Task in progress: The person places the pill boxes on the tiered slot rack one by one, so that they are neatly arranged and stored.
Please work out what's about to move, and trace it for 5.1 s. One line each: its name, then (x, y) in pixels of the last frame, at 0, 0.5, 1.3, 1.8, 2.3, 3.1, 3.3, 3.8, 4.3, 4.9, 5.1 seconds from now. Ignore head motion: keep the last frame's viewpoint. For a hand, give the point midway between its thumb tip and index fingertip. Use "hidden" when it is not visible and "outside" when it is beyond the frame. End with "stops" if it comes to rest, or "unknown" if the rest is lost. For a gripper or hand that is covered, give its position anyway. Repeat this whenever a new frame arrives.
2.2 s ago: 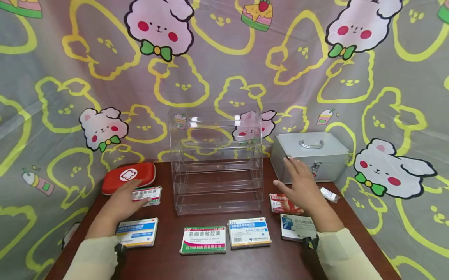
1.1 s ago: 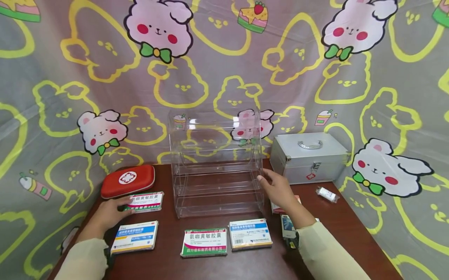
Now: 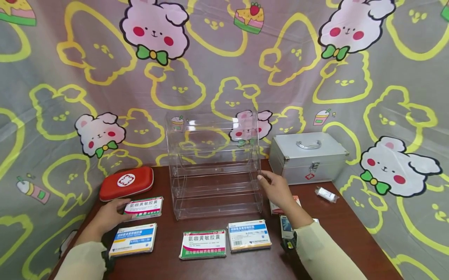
white, green and pink pill box: (142, 208) (143, 209) (142, 209) (139, 195) (138, 165) (191, 109) (202, 107) (219, 113) (230, 118) stops
left hand: (130, 209) (131, 209) (127, 208) (121, 196) (117, 166) (172, 107) (184, 103) (202, 107) (214, 111) (213, 109) (205, 111)

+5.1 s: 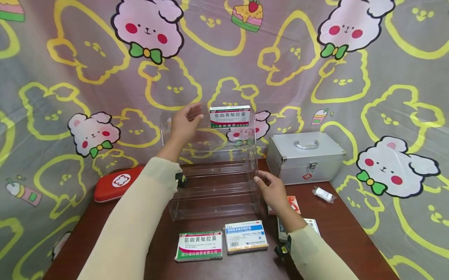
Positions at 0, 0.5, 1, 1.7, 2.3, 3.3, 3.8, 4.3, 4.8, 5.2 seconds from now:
white, blue and yellow pill box: (123, 249) (123, 249) (123, 249) (121, 245) (123, 242) (130, 198) (157, 136) (176, 98) (178, 98) (182, 112)
left hand: (202, 111) (160, 185) (118, 231) (117, 241) (118, 240) (115, 193) (137, 131) (156, 96) (160, 96) (165, 104)

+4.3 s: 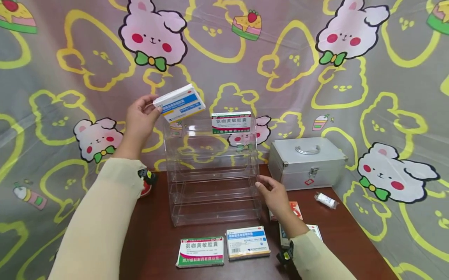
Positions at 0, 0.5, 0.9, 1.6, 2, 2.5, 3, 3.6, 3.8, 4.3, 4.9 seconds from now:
white, blue and yellow pill box: (180, 104) (181, 104) (185, 117) (188, 122) stops
left hand: (160, 102) (164, 102) (168, 110) (172, 112) (172, 112) (159, 123) (167, 172) (169, 185) stops

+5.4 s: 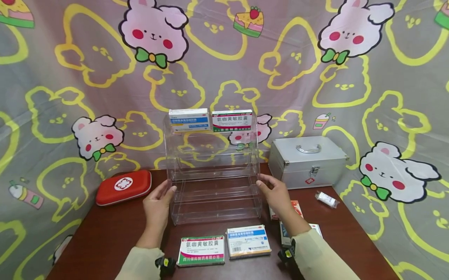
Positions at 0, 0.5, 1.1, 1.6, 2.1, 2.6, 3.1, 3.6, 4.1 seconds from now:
red and orange pill box: (295, 209) (295, 209) (295, 209) (285, 210) (287, 207) (284, 187) (233, 147) (202, 138) (192, 145)
right hand: (258, 179) (261, 179) (293, 203) (293, 209) (298, 204) (299, 178) (249, 139) (215, 131) (204, 137)

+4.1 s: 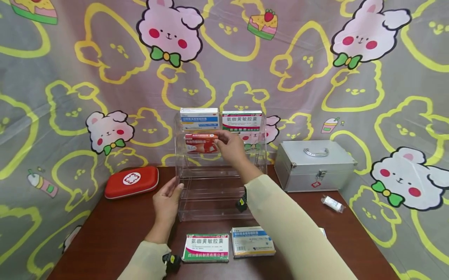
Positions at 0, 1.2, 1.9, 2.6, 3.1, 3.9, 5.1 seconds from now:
white pill box with teal head picture: (308, 238) (308, 238) (306, 238) (297, 220) (299, 202) (250, 128) (234, 143)
right hand: (213, 137) (246, 178) (313, 235) (306, 218) (311, 195) (265, 122) (248, 135)

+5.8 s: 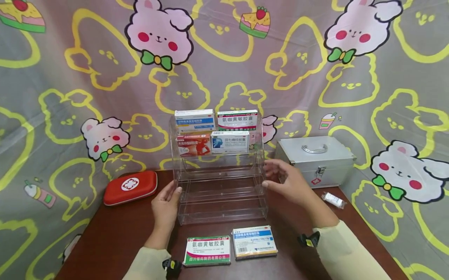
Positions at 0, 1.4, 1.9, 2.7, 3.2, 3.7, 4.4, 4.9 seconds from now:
white, blue and yellow pill box with barcode: (255, 242) (256, 240) (256, 235) (230, 175) (215, 158) (204, 164) (196, 168) (196, 167)
right hand: (263, 172) (270, 239) (272, 227) (249, 170) (231, 152) (218, 157) (210, 160) (213, 161)

